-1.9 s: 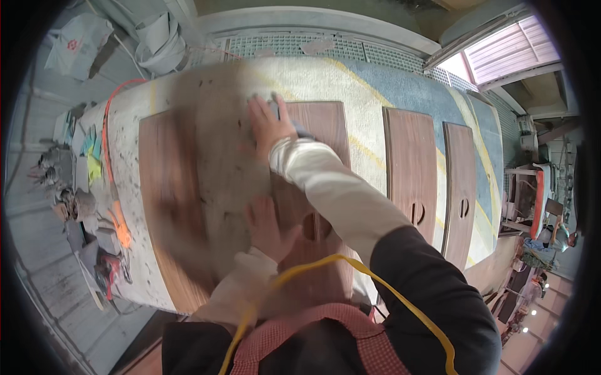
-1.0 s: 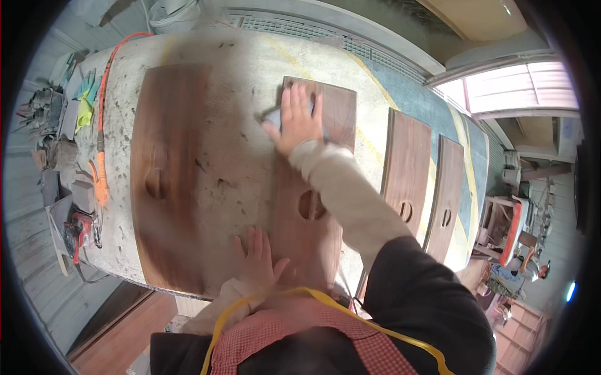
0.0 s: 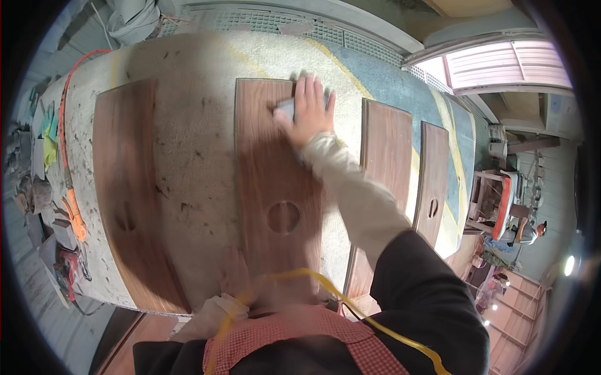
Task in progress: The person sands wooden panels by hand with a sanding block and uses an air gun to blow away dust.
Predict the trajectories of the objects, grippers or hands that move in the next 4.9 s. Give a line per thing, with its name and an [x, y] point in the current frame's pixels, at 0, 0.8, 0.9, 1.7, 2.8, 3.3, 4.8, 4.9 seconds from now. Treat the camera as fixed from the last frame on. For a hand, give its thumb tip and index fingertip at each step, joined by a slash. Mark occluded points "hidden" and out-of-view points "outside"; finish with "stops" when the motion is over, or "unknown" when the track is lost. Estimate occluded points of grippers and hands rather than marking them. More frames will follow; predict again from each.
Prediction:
blue-grey sanding block: [299, 111] [307, 223] [305, 219] [290, 285] [257, 209] [269, 222] [321, 286] [310, 237]
left hand: [261, 278]/[237, 253] [256, 261]/[241, 237] [252, 256]/[246, 235] [254, 249]/[263, 231] [276, 194]/[254, 163] [293, 210]/[278, 172] [324, 290]/[332, 264] [322, 244]/[321, 208]
right hand: [274, 116]/[306, 79] [287, 230]/[328, 201] [284, 229]/[324, 200] [260, 289]/[293, 266] [305, 251]/[322, 232] [309, 257]/[321, 237] [370, 290]/[353, 270] [366, 288]/[351, 268]

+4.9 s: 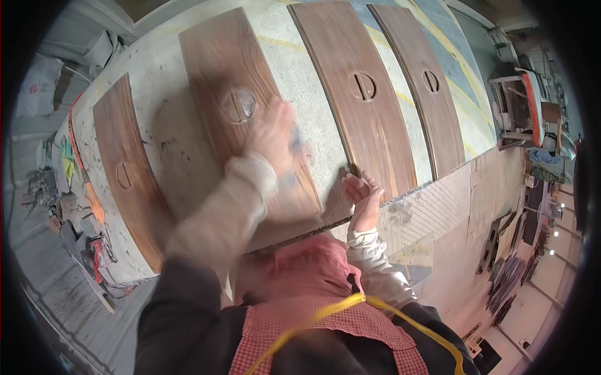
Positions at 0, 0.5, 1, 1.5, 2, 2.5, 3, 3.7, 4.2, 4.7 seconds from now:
blue-grey sanding block: [289, 141] [240, 124] [209, 31] [229, 45] [247, 34] [233, 107] [191, 40] [281, 167] [237, 28] [289, 201]
left hand: [307, 145]/[288, 108] [256, 122]/[226, 95] [225, 15]/outside [252, 34]/[228, 15] [263, 18]/outside [246, 104]/[230, 68] [200, 39]/[188, 28] [288, 172]/[281, 144] [249, 13]/outside [314, 206]/[315, 192]
right hand: [382, 188]/[361, 172] [286, 156]/[303, 134] [287, 167]/[305, 143] [280, 160]/[299, 137] [283, 175]/[301, 147] [279, 160]/[298, 137] [259, 155]/[281, 139] [282, 152]/[283, 140] [280, 202]/[298, 171] [351, 164]/[350, 151]

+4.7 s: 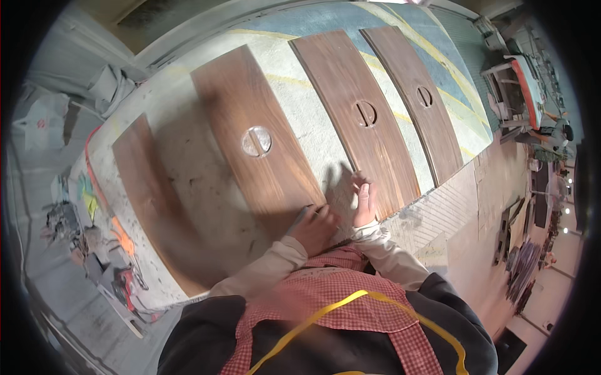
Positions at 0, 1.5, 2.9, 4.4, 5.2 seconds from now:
blue-grey sanding block: [310, 223] [256, 236] [339, 229] [317, 218] [298, 216]
orange air gun with hose: [122, 238] [127, 231] [221, 256] [200, 181] [224, 235]
left hand: [332, 225]/[331, 213] [135, 231]/[127, 226] [231, 259]/[210, 251] [210, 189]/[192, 196] [237, 249]/[216, 236]
right hand: [361, 187]/[359, 174] [251, 249]/[245, 219] [338, 241]/[343, 208] [317, 229]/[323, 197] [298, 231]/[310, 199]

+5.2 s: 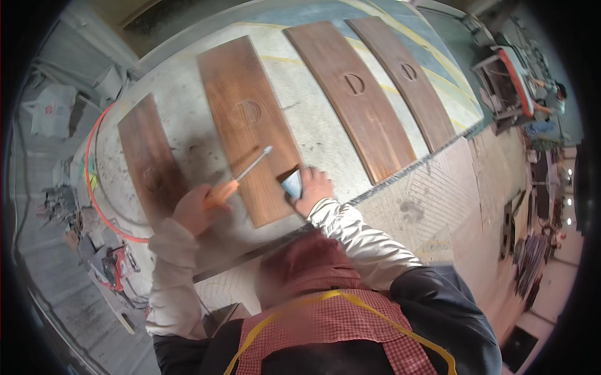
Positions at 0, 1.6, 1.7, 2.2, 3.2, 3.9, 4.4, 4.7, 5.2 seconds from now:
blue-grey sanding block: [294, 184] [364, 181] [381, 167] [407, 160] [404, 157] [376, 105] [331, 39] [330, 27] [275, 39]
orange air gun with hose: [218, 195] [275, 105] stops
left hand: [231, 209]/[211, 199] [353, 113]/[344, 89] [351, 112]/[342, 89] [346, 113]/[342, 93] [347, 118]/[343, 97] [332, 88]/[308, 72] [337, 94]/[312, 76] [342, 95]/[318, 76] [346, 94]/[320, 78]
right hand: [295, 199]/[306, 166] [345, 183]/[347, 160] [374, 169]/[381, 147] [402, 166]/[408, 145] [400, 158]/[399, 156] [370, 107]/[372, 105] [325, 41]/[329, 40] [324, 28]/[327, 28] [278, 43]/[273, 39]

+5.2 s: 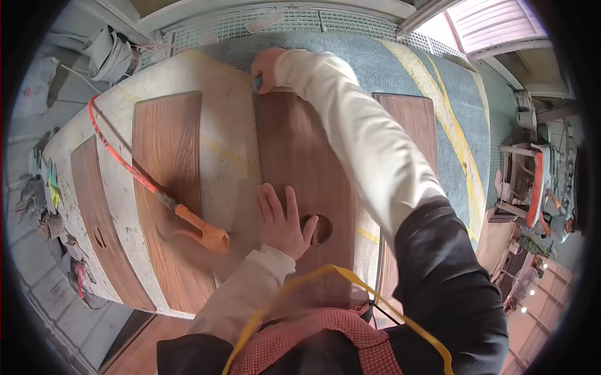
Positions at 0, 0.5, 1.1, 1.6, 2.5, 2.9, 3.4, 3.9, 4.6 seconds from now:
blue-grey sanding block: [258, 82] [302, 203] [259, 158] [265, 229] [296, 219] [309, 292] [277, 95] [282, 131] [343, 207]
left hand: [312, 219]/[287, 188] [299, 235]/[298, 210] [263, 148]/[255, 155] [273, 225]/[263, 229] [302, 224]/[285, 196] [313, 301]/[301, 275] [284, 104]/[265, 69] [292, 142]/[271, 106] [349, 220]/[365, 194]
right hand: [258, 93]/[257, 81] [305, 204]/[298, 180] [322, 207]/[326, 184] [317, 195]/[323, 171] [332, 248]/[349, 231] [328, 246]/[349, 228] [315, 267]/[335, 244] [321, 216]/[346, 187] [359, 238]/[385, 217]

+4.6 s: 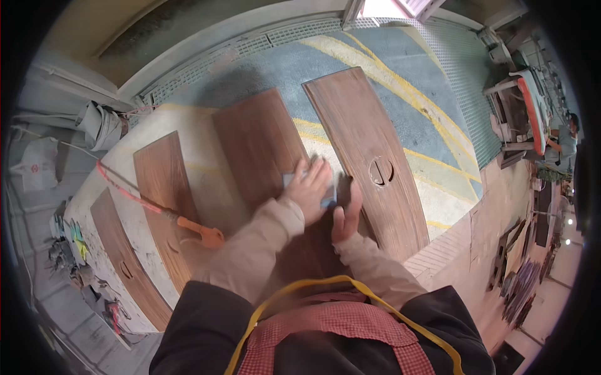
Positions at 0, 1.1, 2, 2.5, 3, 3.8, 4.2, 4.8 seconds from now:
blue-grey sanding block: [315, 187] [265, 120] [308, 250] [248, 137] [296, 222] [329, 285] [297, 171] [301, 138]
left hand: [325, 197]/[330, 169] [271, 224]/[248, 211] [275, 270]/[254, 257] [282, 273]/[267, 259] [257, 193]/[258, 173] [263, 207]/[241, 190] [266, 207]/[246, 188] unknown
right hand: [335, 209]/[354, 183] [238, 128]/[246, 95] [274, 268]/[263, 242] [218, 159]/[217, 128] [269, 226]/[275, 194] [309, 285]/[319, 258] [275, 170]/[292, 136] [273, 130]/[299, 100]

